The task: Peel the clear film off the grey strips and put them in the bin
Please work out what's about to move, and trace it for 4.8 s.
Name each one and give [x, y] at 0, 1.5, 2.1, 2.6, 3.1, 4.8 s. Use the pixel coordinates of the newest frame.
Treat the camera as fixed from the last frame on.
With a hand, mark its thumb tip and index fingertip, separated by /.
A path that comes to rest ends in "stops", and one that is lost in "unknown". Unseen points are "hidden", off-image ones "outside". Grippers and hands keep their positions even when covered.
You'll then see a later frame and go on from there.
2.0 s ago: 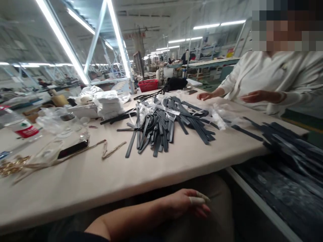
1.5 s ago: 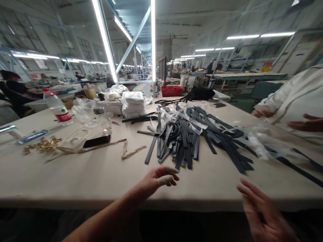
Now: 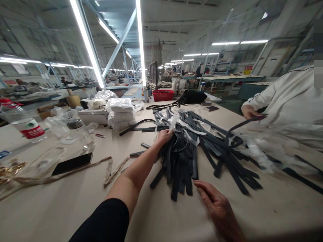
clear plastic film sleeve: [173, 124] outside outside outside outside hidden
left hand: [174, 130]/[172, 134] outside outside outside outside unknown
right hand: [199, 190]/[194, 185] [217, 220]/[200, 212] outside/[213, 225] [250, 225]/[226, 215] outside [166, 159]/[167, 158]

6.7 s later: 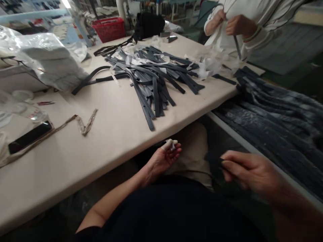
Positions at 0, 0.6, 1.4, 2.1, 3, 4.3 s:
clear plastic film sleeve: [173, 145] [169, 143] [167, 146] [167, 148] [180, 153] [186, 145]
grey strip: hidden [180, 156] [183, 153] [191, 155] [202, 161] [207, 153]
left hand: [170, 140]/[175, 142] [173, 143]/[177, 144] [176, 148]/[179, 150] [179, 149]/[184, 151] [190, 156]/[197, 160] [181, 146]/[186, 146]

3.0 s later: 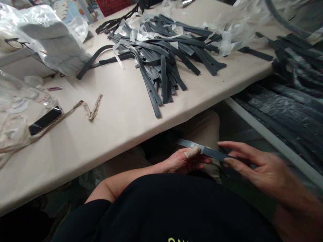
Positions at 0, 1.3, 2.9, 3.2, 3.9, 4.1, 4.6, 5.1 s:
clear plastic film sleeve: [188, 144] [196, 135] [252, 169] outside [248, 170] [238, 174] [196, 136] [186, 126]
grey strip: [213, 153] [221, 145] [265, 176] outside [245, 166] [234, 169] [193, 132] [184, 122]
left hand: [200, 147]/[207, 152] [189, 136]/[195, 136] [183, 133]/[189, 134] [225, 163]/[221, 171] [211, 125]/[217, 122] [213, 125]/[218, 127] [189, 114]/[190, 118] [199, 131]/[198, 131]
right hand: [223, 157]/[216, 145] [241, 156]/[235, 152] unknown

